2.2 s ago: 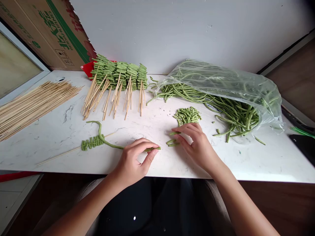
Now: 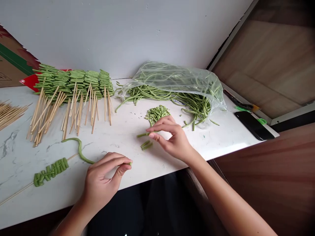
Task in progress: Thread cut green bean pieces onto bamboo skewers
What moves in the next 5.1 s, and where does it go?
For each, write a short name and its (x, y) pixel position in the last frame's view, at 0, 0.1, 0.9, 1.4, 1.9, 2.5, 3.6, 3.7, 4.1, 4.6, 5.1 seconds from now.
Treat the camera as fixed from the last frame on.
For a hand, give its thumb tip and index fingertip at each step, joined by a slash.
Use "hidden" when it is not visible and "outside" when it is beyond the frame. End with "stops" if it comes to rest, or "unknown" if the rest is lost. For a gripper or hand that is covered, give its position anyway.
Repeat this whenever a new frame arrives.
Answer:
long green bean: (91, 162) (88, 162) (92, 161) (94, 163) (104, 156) (90, 161) (86, 172) (86, 172) (85, 173) (112, 160) (85, 181)
left hand: (127, 164)/(130, 163) (128, 162)/(132, 156) (127, 157)/(129, 152) (130, 160)/(132, 161) (131, 168)/(134, 179) (128, 158)/(132, 159) (128, 163)/(134, 163) (130, 163)/(134, 162) (130, 161)/(133, 157) (126, 156)/(128, 153) (127, 160)/(132, 165)
right hand: (148, 136)/(146, 133) (143, 141)/(139, 138) (139, 151)/(136, 148) (135, 157)/(131, 161) (131, 171)/(135, 176) (133, 162)/(128, 161) (143, 143)/(140, 142) (145, 137)/(140, 134) (139, 145)/(135, 140) (136, 155)/(132, 151) (133, 158)/(131, 164)

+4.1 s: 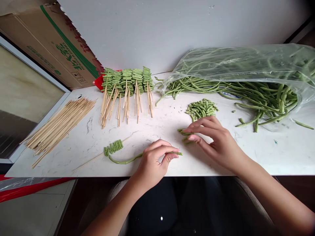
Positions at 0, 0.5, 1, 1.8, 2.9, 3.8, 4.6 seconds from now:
long green bean: (139, 155) (160, 150) (140, 162) (145, 151) (169, 146) (170, 154) (160, 149)
left hand: (177, 154)/(180, 151) (173, 149)/(174, 146) (173, 153)/(179, 158) (176, 154)/(181, 147) (166, 146)/(171, 147) (170, 150)/(175, 157) (176, 152)/(179, 150)
right hand: (188, 140)/(183, 134) (187, 149)/(181, 145) (182, 151)/(179, 157) (185, 142)/(181, 137) (183, 151)/(178, 147) (185, 150)/(176, 154) (190, 135)/(183, 133)

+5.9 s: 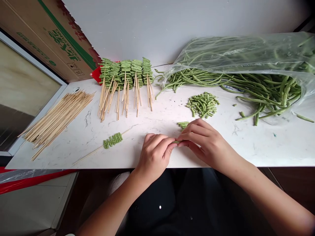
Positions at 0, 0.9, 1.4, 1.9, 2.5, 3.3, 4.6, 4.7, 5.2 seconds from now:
long green bean: (175, 142) (180, 151) (178, 151) (176, 147) (171, 147) (178, 144) (169, 141) (169, 142) (170, 144)
left hand: (174, 143)/(176, 142) (174, 148)/(178, 154) (171, 147)/(180, 153) (171, 144)/(180, 146) (173, 144)/(179, 133) (172, 143)/(176, 146) (173, 142)/(173, 140) (173, 142)/(174, 140) (173, 144)/(176, 138)
right hand: (183, 141)/(176, 141) (184, 145)/(181, 153) (184, 146)/(184, 150) (197, 125)/(195, 123) (179, 153)/(176, 143) (181, 146)/(177, 144) (189, 130)/(187, 127) (189, 130)/(186, 125) (180, 148)/(175, 141)

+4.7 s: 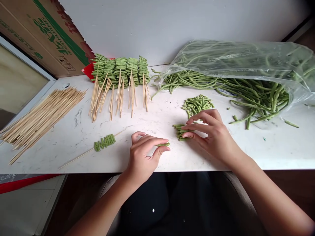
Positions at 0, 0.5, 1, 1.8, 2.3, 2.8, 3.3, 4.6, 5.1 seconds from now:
long green bean: (164, 145) (165, 147) (168, 141) (171, 146) (173, 153) (171, 154) (164, 147) hidden hidden
bamboo skewer with bean pieces: (104, 142) (104, 142) (104, 142) (104, 142) (104, 142) (104, 142) (104, 142) (99, 147) (101, 142)
short green bean piece: hidden hidden hidden hidden hidden (184, 145) (175, 150) stops
left hand: (168, 145)/(168, 144) (168, 147)/(171, 142) (166, 143)/(165, 142) (169, 146)/(169, 145) (168, 147)/(169, 156) (170, 151)/(172, 155) (166, 146)/(169, 136) (85, 154)/(86, 150) (83, 150)/(90, 148)
right hand: (184, 132)/(181, 128) (174, 152)/(170, 144) (181, 143)/(179, 138) (173, 151)/(168, 144) (174, 150)/(172, 156) (177, 149)/(177, 149) (173, 154)/(166, 142) unknown

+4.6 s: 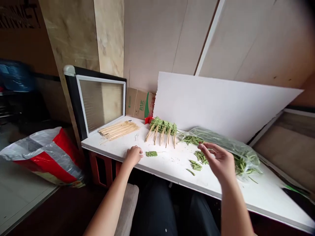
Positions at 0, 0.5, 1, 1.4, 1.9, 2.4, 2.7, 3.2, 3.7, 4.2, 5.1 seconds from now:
bamboo skewer with bean pieces: (151, 154) (151, 153) (157, 150) (159, 143) (163, 139) (165, 142) (165, 142) (166, 144) (170, 145) (174, 147) (175, 146)
small green bean tip: (201, 144) (174, 158) (175, 158) (163, 156) hidden hidden hidden hidden hidden hidden hidden
left hand: (141, 155)/(142, 153) (139, 153)/(143, 154) (145, 150)/(147, 152) (146, 144)/(148, 145) (151, 139)/(152, 140) (154, 140)/(154, 142) (154, 141)/(154, 142) (155, 141)/(154, 143) (158, 143)/(157, 144) (161, 143)/(160, 145) (163, 142)/(162, 144)
right hand: (198, 148)/(199, 147) (173, 160)/(172, 160) (175, 158)/(173, 161) (158, 159)/(160, 160) (167, 154)/(169, 153) (197, 157)/(204, 160) (203, 157)/(210, 161) (212, 148)/(215, 153) (192, 151)/(189, 150) (195, 151)/(192, 152) (192, 151)/(189, 150)

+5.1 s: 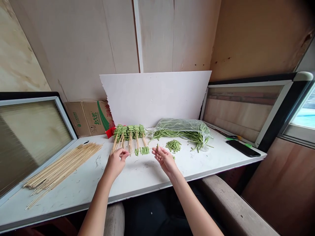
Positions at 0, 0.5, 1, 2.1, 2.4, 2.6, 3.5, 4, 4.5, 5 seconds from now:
short green bean piece: (157, 147) (157, 147) (157, 147) (157, 148) (156, 149) (156, 149) (150, 152) stops
right hand: (159, 148)/(156, 148) (158, 147)/(156, 148) (159, 147)/(156, 147) (158, 148)/(156, 148) (156, 148)/(155, 150) (156, 149)/(155, 150) (151, 151)/(151, 153) (151, 152)/(151, 155) (159, 148)/(157, 149) (171, 156)/(171, 155)

